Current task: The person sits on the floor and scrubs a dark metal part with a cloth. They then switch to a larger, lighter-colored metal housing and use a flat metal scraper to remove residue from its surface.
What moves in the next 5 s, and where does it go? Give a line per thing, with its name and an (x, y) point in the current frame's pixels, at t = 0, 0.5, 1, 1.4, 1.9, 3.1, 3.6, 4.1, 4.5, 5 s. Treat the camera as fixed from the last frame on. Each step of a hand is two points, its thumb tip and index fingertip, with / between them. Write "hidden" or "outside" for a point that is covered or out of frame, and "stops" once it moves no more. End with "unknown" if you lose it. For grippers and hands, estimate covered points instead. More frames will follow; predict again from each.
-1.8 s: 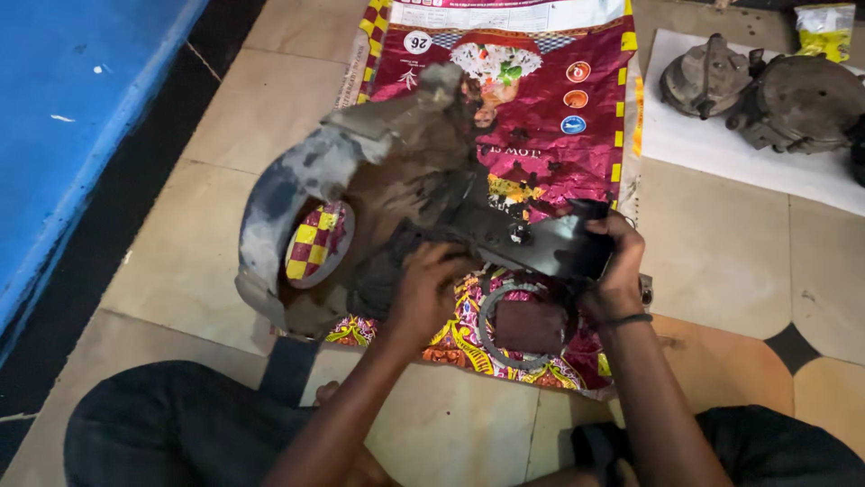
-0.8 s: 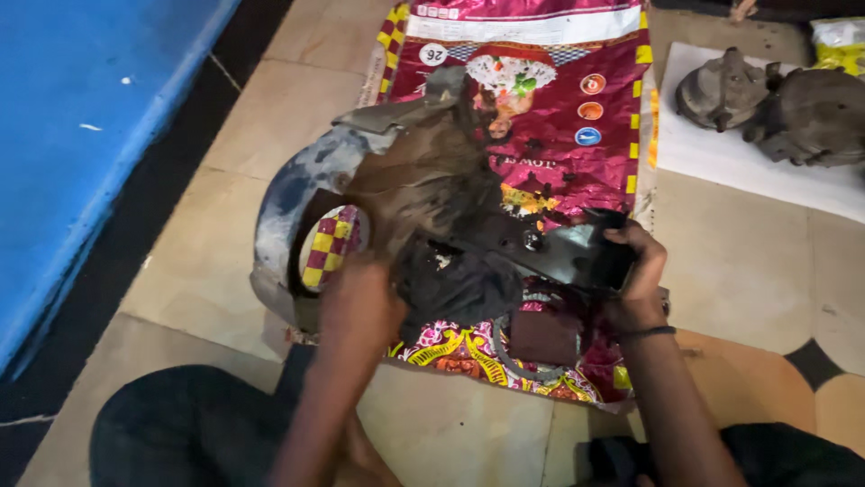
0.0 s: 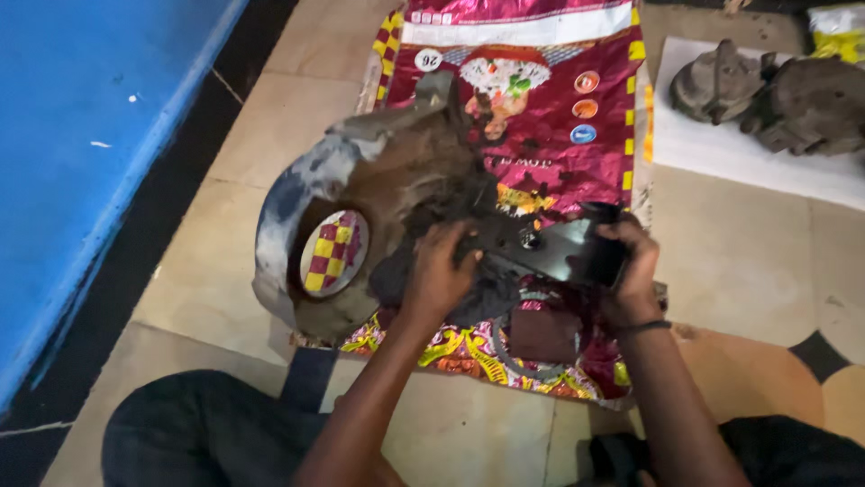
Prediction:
dark cloth: (443, 277) (445, 285) (450, 255) (457, 267) (454, 267) (450, 302) (444, 282) (444, 282) (434, 293) (446, 298)
left hand: (476, 253)/(470, 228) (441, 279)/(443, 263) (499, 207)/(506, 184) (478, 229)/(489, 211) (475, 250)/(491, 217) (414, 258)/(406, 250) (476, 243)/(475, 206) (469, 235)/(475, 223) (429, 301)/(444, 283) (449, 246)/(443, 238)
right hand: (610, 229)/(598, 222) (609, 232)/(595, 218) (609, 229)/(598, 214) (615, 233)/(603, 209) (611, 240)/(601, 195) (612, 239)/(596, 205) (617, 235)/(599, 198) (616, 236)/(605, 198) (614, 236)/(603, 213) (613, 233)/(599, 203)

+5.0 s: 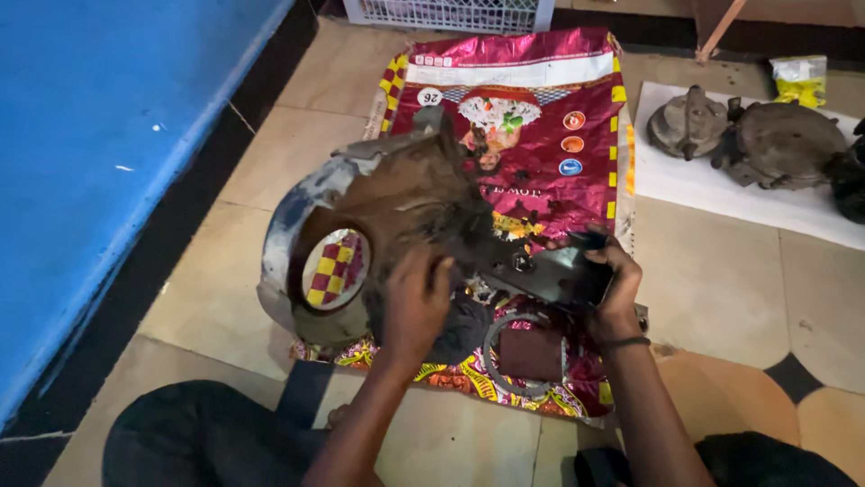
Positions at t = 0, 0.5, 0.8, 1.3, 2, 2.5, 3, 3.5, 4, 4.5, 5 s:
dark cloth: (443, 311) (427, 299) (426, 280) (420, 295) (432, 303) (427, 288) (425, 292) (448, 309) (439, 317) (424, 315) (431, 329)
left hand: (446, 264)/(440, 256) (486, 241)/(485, 213) (490, 294)/(497, 275) (507, 274)/(495, 256) (484, 246)/(480, 226) (504, 269)/(481, 252) (491, 229)/(490, 221) (469, 258)/(480, 245) (469, 260)/(466, 246) (450, 350)/(459, 317) (307, 281)/(238, 224)
right hand: (598, 253)/(586, 226) (594, 256)/(589, 218) (589, 262)/(590, 222) (588, 259)/(585, 223) (588, 259)/(589, 217) (589, 252)/(589, 216) (584, 252)/(583, 216) (590, 259)/(590, 219) (594, 255)/(590, 221) (596, 254)/(594, 222) (604, 241)/(596, 210)

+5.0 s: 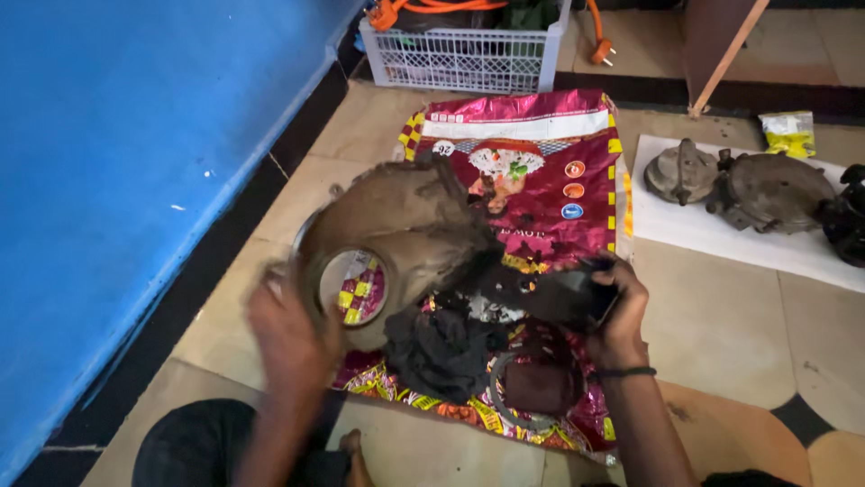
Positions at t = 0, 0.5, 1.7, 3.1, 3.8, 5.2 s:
dirty engine housing with round opening and black arm: (439, 250) (440, 249) (545, 231) (539, 173) (514, 174) (522, 212)
left hand: (339, 305)/(286, 253) (318, 271)/(308, 254) (449, 320)/(424, 277) (440, 218)/(420, 173) (424, 172)/(416, 189) (436, 191)/(437, 216)
right hand: (603, 276)/(596, 249) (633, 272)/(620, 236) (674, 260)/(701, 200) (673, 267)/(688, 240) (658, 211)/(667, 196) (548, 279)/(561, 216)

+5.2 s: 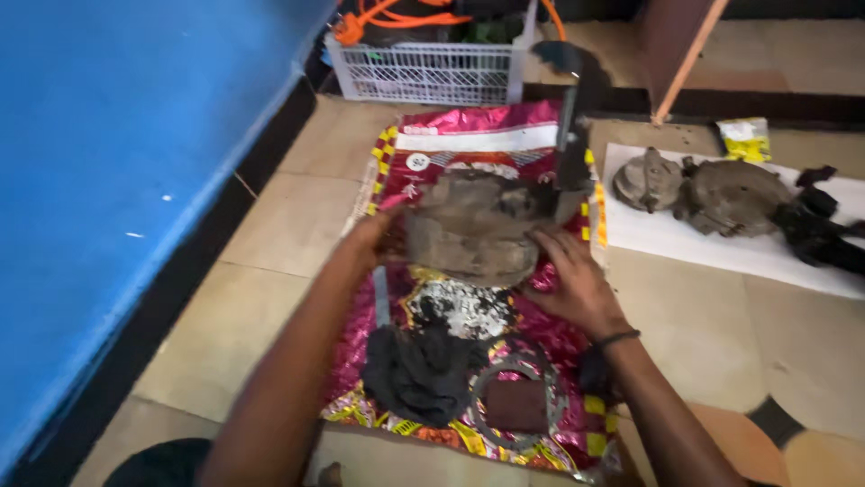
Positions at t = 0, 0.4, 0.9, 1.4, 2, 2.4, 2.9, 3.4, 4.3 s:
dirty engine housing with round opening and black arm: (493, 223) (505, 220) (488, 208) (536, 208) (535, 215) (517, 212) (518, 214) (521, 217) (527, 217)
flat metal scraper: (381, 298) (381, 298) (357, 284) (360, 278) (365, 279) (328, 285) (373, 306) hidden hidden
left hand: (407, 203)/(408, 228) (389, 297)/(367, 292) (392, 302)/(378, 304) (391, 304)/(377, 301) (381, 281)/(377, 277) (374, 266)/(366, 260) (419, 293)/(411, 298) (407, 284)/(399, 279) (413, 278)/(405, 270)
right hand: (521, 292)/(532, 227) (517, 293)/(535, 216) (490, 264)/(488, 163) (445, 249)/(457, 153) (424, 251)/(459, 162) (457, 233)/(481, 158) (456, 230)/(480, 157) (452, 230)/(483, 158) (444, 234)/(476, 149)

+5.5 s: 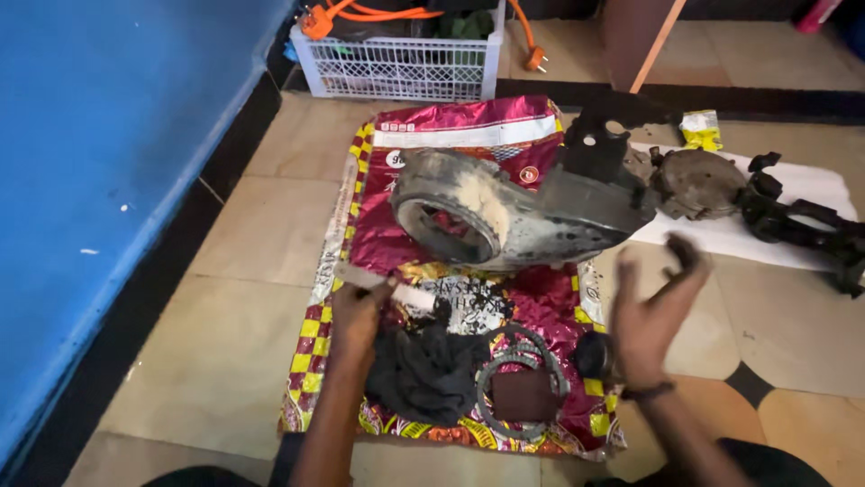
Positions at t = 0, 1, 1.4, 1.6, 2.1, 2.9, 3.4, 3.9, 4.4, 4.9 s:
dark cloth: (426, 375) (463, 335) (474, 332) (506, 330) (483, 312) (493, 331) (509, 340) (503, 335) (514, 327) (527, 312)
flat metal scraper: (385, 285) (427, 308) (421, 299) (402, 298) (435, 302) (480, 308) (486, 328) (480, 313) (480, 317) (453, 288)
left hand: (396, 282)/(390, 284) (451, 312)/(452, 312) (426, 301)/(424, 294) (388, 287)/(387, 281) (482, 335)/(478, 291) (474, 325)/(458, 285) (498, 339)/(489, 323) (472, 325)/(468, 329) (474, 328)/(475, 324) (455, 312)/(455, 306)
right hand: (626, 257)/(675, 242) (465, 338)/(469, 300) (484, 324)/(496, 295) (516, 308)/(519, 282) (488, 321)/(486, 281) (485, 331)/(484, 312) (510, 294)/(511, 302) (511, 304)/(505, 289) (520, 290)/(515, 285) (509, 308)/(507, 289)

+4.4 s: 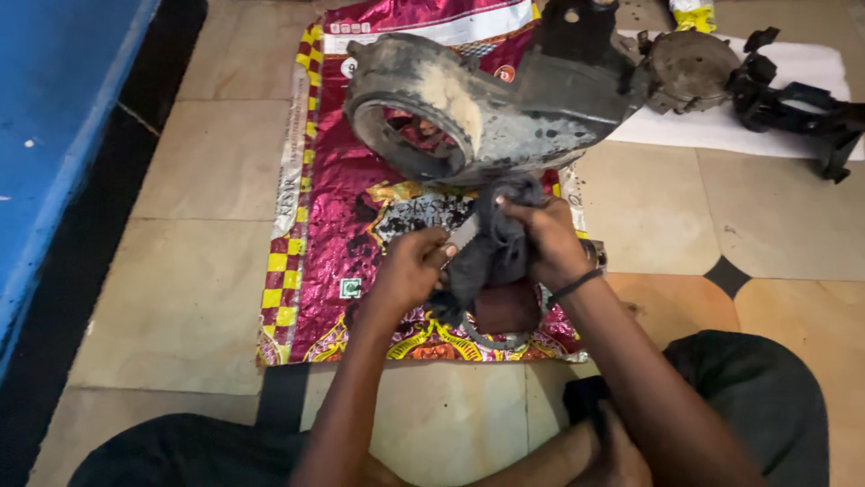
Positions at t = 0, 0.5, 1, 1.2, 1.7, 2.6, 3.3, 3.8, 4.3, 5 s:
dirty engine housing with round opening and black arm: (497, 111) (497, 111) (497, 111) (539, 102) (567, 128) (555, 136) (563, 135) (562, 136) stops
dark cloth: (493, 246) (509, 228) (512, 263) stops
flat metal scraper: (459, 238) (426, 207) (433, 147) (457, 79) (486, 67) (472, 62) (505, 91) (510, 64) (508, 55) (495, 68)
left hand: (453, 250)/(454, 245) (430, 235)/(430, 228) (466, 153)/(462, 163) (493, 86)/(487, 90) (513, 87)/(504, 68) (503, 88)/(495, 77) (526, 114)/(521, 88) (528, 94)/(523, 75) (529, 85)/(523, 67) (523, 93)/(518, 84)
right hand: (501, 205)/(496, 199) (489, 225)/(488, 204) (704, 79)/(703, 75) (690, 75)/(634, 82) (618, 104)/(601, 107) (602, 101)/(593, 95) (602, 94)/(587, 95) (600, 95)/(585, 97) (597, 98)/(590, 94) (600, 101)/(597, 91)

